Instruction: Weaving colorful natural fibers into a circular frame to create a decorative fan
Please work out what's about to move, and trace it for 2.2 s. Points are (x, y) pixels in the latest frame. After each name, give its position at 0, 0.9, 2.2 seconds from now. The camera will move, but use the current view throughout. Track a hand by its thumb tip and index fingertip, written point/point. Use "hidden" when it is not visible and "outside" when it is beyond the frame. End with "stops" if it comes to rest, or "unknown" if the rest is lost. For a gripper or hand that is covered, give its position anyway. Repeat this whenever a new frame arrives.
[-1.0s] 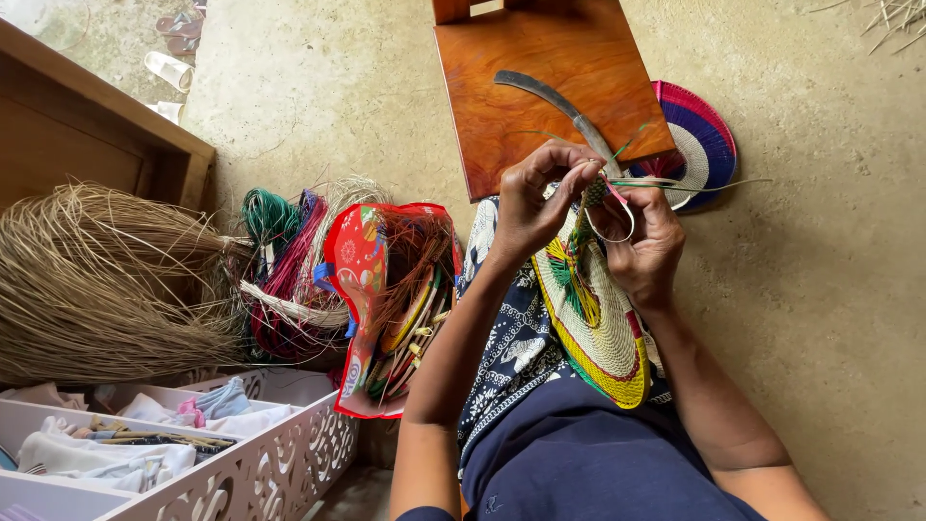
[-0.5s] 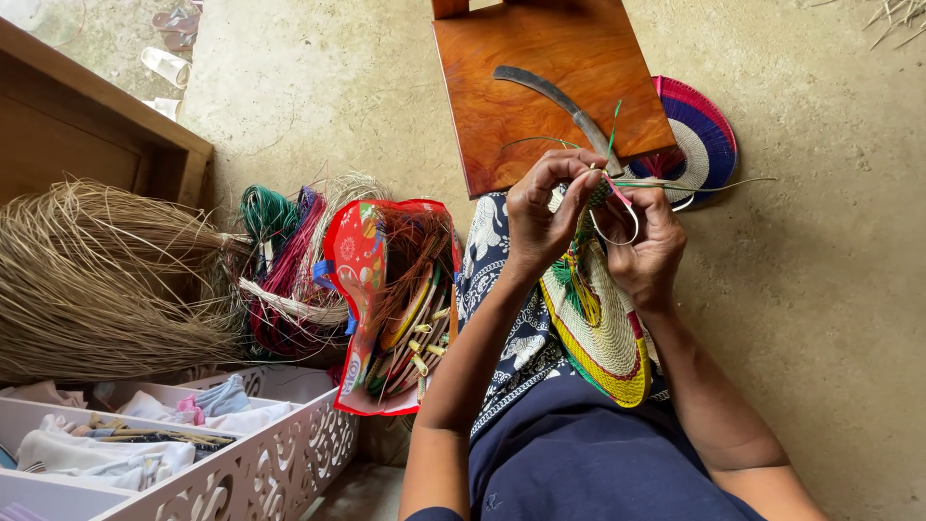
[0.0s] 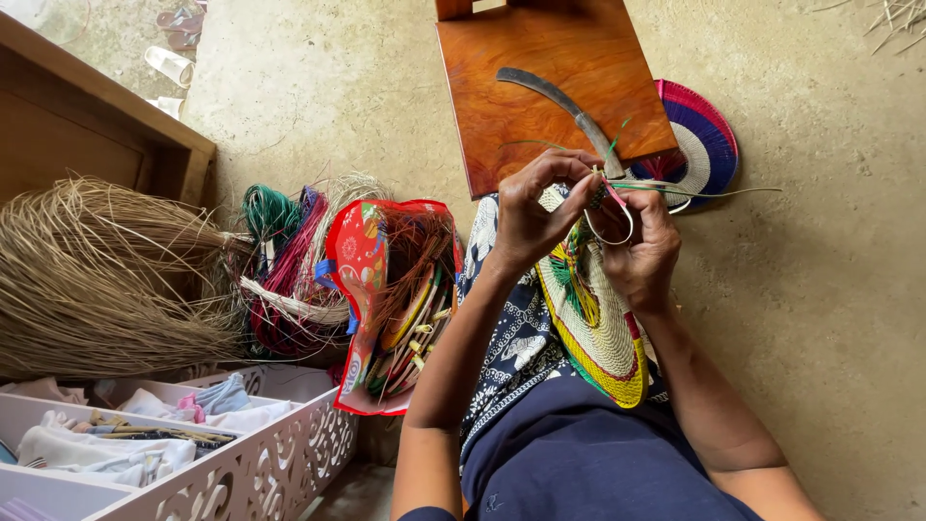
left hand: (599, 177)/(591, 183) (612, 196)/(608, 193) (612, 170)/(619, 159)
right hand: (593, 206)/(610, 203) (601, 213)/(615, 211) (627, 197)/(625, 182)

